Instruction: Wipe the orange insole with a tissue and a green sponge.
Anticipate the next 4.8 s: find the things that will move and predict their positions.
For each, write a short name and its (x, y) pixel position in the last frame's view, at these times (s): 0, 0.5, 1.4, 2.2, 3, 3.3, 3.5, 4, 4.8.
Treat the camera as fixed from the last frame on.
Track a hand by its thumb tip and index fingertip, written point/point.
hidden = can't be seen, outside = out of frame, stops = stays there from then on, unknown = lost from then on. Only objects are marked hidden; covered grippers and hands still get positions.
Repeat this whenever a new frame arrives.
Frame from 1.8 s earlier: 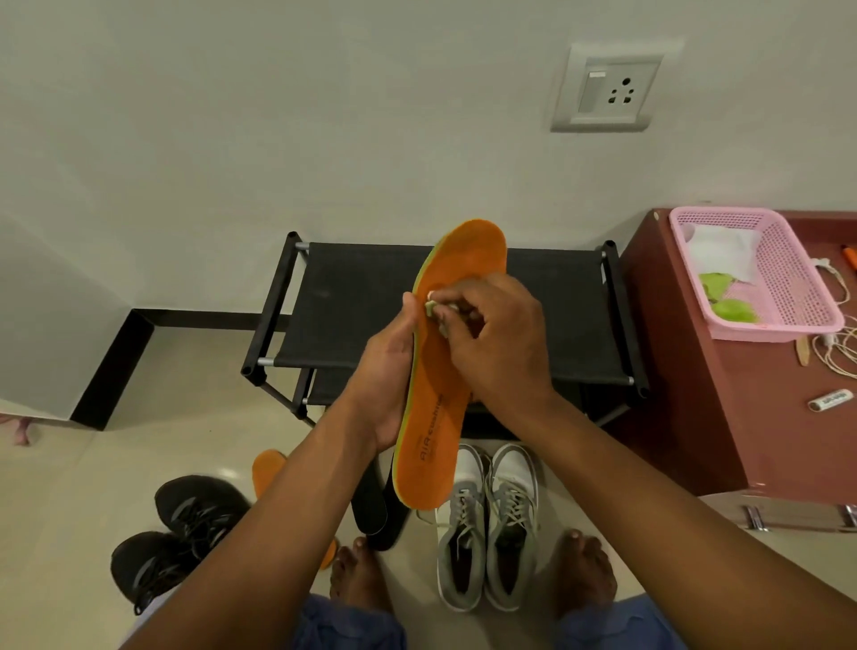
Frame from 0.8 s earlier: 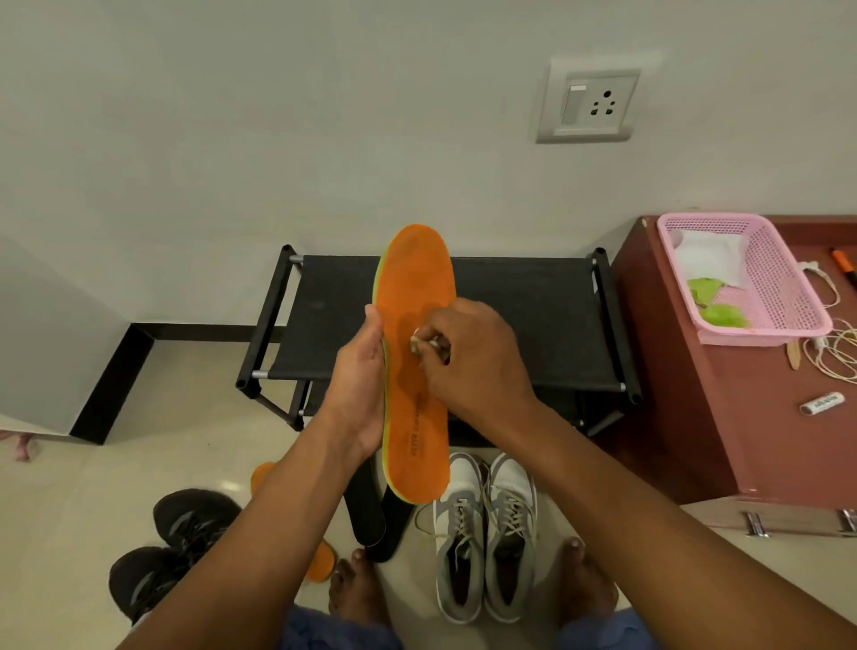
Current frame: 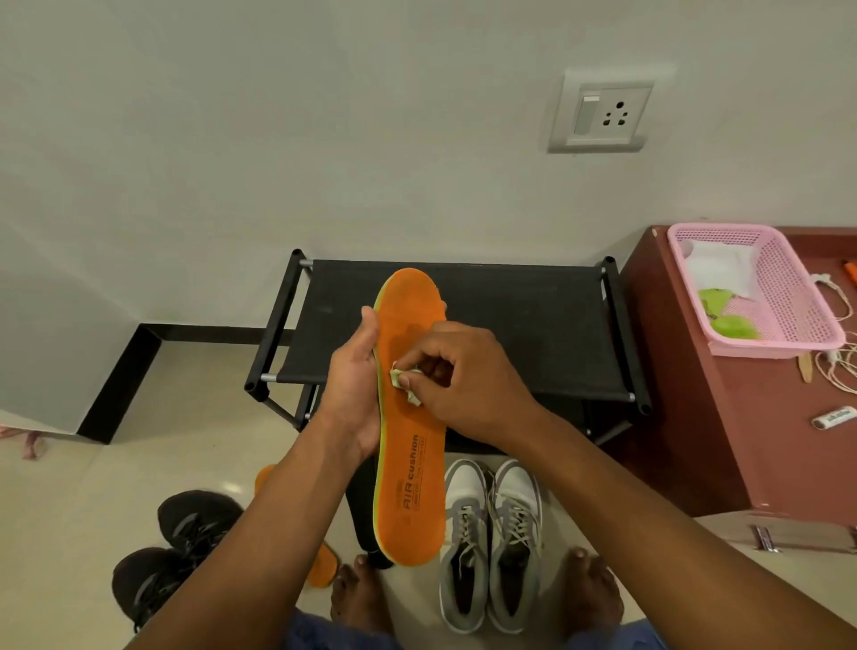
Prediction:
orange insole: (408, 418) (447, 452) (447, 450) (435, 441) (423, 418) (403, 410) (403, 409) (417, 405) (323, 349)
crumpled white-green tissue wad: (403, 383) (469, 310) (488, 300) (443, 333) (419, 355) (396, 390) (397, 394) (416, 352) (394, 455)
left hand: (366, 308)/(431, 321) (435, 327)/(477, 317) (439, 328)/(484, 338) (406, 321)/(456, 336) (371, 316)/(424, 328) (344, 307)/(397, 319) (344, 302)/(394, 312) (372, 317)/(422, 331) (215, 309)/(276, 300)
right hand: (399, 372)/(398, 368) (476, 298)/(478, 297) (495, 287)/(495, 291) (447, 331)/(449, 335) (421, 360)/(415, 344) (395, 393)/(389, 380) (395, 398)/(390, 383) (414, 356)/(414, 346) (393, 457)/(383, 443)

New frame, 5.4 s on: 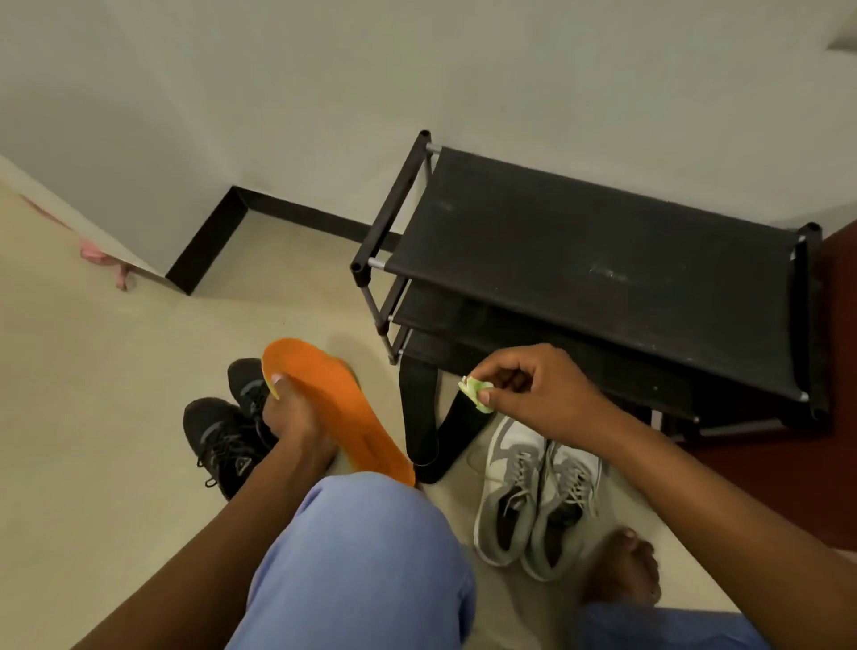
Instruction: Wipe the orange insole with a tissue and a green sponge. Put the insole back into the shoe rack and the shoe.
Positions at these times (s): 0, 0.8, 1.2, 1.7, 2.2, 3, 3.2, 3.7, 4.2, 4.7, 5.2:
orange insole: (340, 406) (371, 403) stops
crumpled white-green tissue wad: (475, 391) (436, 426) (442, 427) (473, 403) (736, 356) outside outside hidden hidden hidden hidden
left hand: (275, 377)/(290, 393) (340, 381)/(335, 381) (371, 400)/(348, 387) (399, 386)/(413, 379) (711, 378)/(716, 354) (752, 468)/(752, 394) (753, 464)/(751, 390) (585, 370)/(577, 357) (431, 425)/(425, 431) (445, 432)/(433, 421) (428, 442)/(407, 421)
right hand: (481, 395)/(471, 380) (435, 426)/(432, 419) (442, 429)/(439, 420) (474, 407)/(472, 392) (738, 363)/(741, 350) outside outside (623, 347)/(613, 335) (449, 446)/(457, 432) (456, 438)/(480, 440) (460, 446)/(466, 451)

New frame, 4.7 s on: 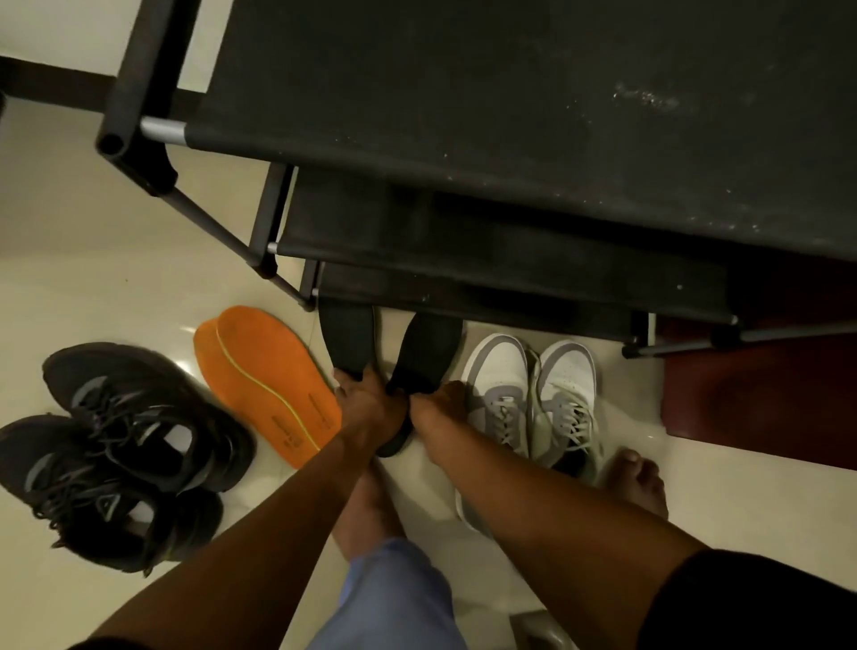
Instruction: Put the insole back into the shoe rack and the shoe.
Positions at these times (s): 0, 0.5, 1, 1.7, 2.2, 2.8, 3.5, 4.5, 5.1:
orange insole: (281, 374) (281, 374) (281, 374) (281, 374) (281, 374) (281, 374) (281, 374) (302, 395) (426, 389)
orange insole: (252, 399) (252, 399) (252, 399) (252, 399) (252, 399) (252, 399) (252, 399) (248, 429) (290, 384)
black insole: (352, 351) (369, 371) (420, 411) (548, 298) (571, 275) stops
black insole: (423, 365) (428, 374) (487, 450) (607, 323) (621, 297) (647, 274) (648, 296) stops
left hand: (399, 391)/(380, 377) (377, 411)/(343, 388) (395, 481)/(384, 455) (517, 341)/(517, 311) (545, 280)/(535, 254) (490, 317)/(487, 302) (289, 421)/(279, 445) (291, 470)/(295, 475) (310, 482)/(307, 474)
right hand: (415, 395)/(445, 388) (421, 406)/(430, 407) (514, 478)/(520, 464) (654, 344)/(653, 327) (668, 277)/(687, 274) (608, 285)/(617, 282) (332, 419)/(349, 387) (346, 427)/(348, 411) (484, 492)/(474, 471)

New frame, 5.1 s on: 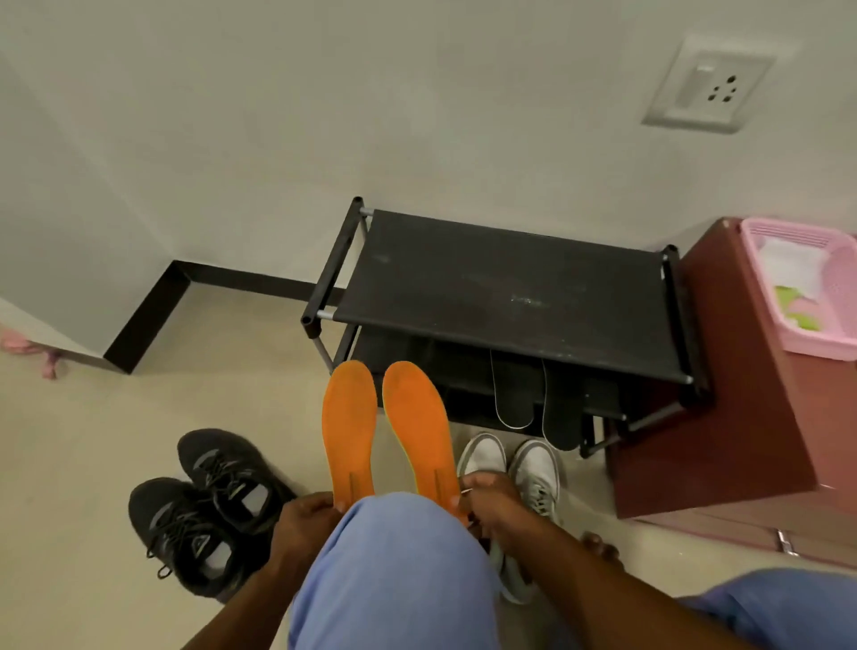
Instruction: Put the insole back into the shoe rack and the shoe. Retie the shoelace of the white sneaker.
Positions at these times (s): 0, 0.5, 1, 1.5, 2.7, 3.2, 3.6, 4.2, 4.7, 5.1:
orange insole: (426, 440) (451, 380) (449, 365) stops
orange insole: (349, 440) (392, 375) (399, 358) stops
white and grey sneaker: (534, 503) (534, 503) (534, 503) (534, 503) (536, 510) (551, 532) (587, 568) (674, 571) (824, 460) outside
left hand: (350, 515)/(350, 505) (384, 410)/(381, 410) (396, 391)/(388, 391) (385, 354)/(385, 370) (547, 539)/(535, 530) (557, 535)/(541, 519) (612, 569)/(585, 525) (677, 542)/(662, 520) outside outside
right hand: (459, 507)/(453, 496) (459, 427)/(460, 418) (458, 401)/(467, 392) (481, 425)/(480, 422) (565, 509)/(579, 534) (584, 489)/(583, 528) (612, 534)/(617, 532) (741, 572)/(744, 532) outside outside

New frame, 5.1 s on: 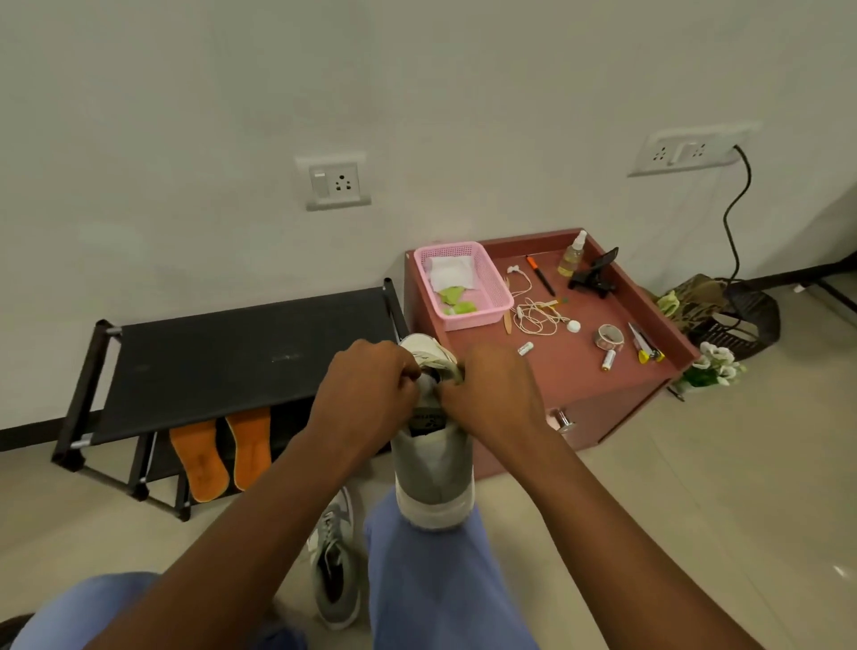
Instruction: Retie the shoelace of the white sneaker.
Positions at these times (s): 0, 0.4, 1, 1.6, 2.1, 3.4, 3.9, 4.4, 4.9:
white and grey sneaker: (431, 432) (468, 429) (465, 430) (463, 428) (460, 425) (457, 421) (456, 420) (462, 427) (464, 427)
left hand: (406, 370)/(418, 375) (456, 386)/(459, 380) (474, 394)/(472, 365) (450, 398)/(449, 369) (445, 346)/(451, 345) (423, 367)/(422, 372) (408, 361)/(405, 362) (469, 418)/(460, 393) (476, 396)/(480, 367)
right hand: (446, 379)/(466, 385) (484, 383)/(502, 397) (477, 387)/(469, 365) (466, 386)/(456, 361) (469, 384)/(458, 354) (495, 372)/(482, 370) (499, 365)/(488, 363) (469, 394)/(457, 383) (486, 384)/(471, 384)

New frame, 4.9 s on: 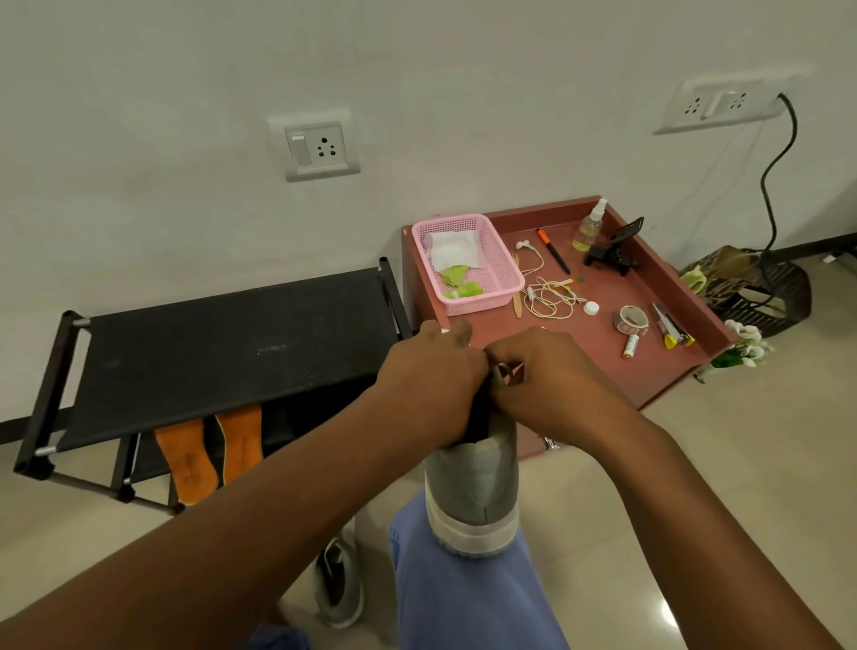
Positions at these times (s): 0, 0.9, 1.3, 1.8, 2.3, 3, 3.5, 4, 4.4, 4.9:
white and grey sneaker: (470, 445) (465, 438) (468, 438) (462, 436) (461, 436) (459, 430) (456, 434) (455, 439) (457, 440) (461, 432)
left hand: (484, 400)/(488, 364) (466, 344)/(462, 333) (475, 359)/(466, 336) (458, 346)/(459, 328) (461, 356)/(444, 335) (460, 351)/(443, 344) (437, 349)/(441, 359) (442, 349)/(438, 361) (442, 350)/(445, 358) (457, 352)/(475, 350)
right hand: (496, 387)/(478, 387) (471, 387)/(468, 348) (477, 363)/(475, 354) (481, 351)/(475, 351) (465, 358)/(487, 363) (469, 334)/(488, 358) (469, 388)/(459, 375) (442, 411)/(407, 401) (431, 394)/(393, 403) (457, 361)/(461, 353)

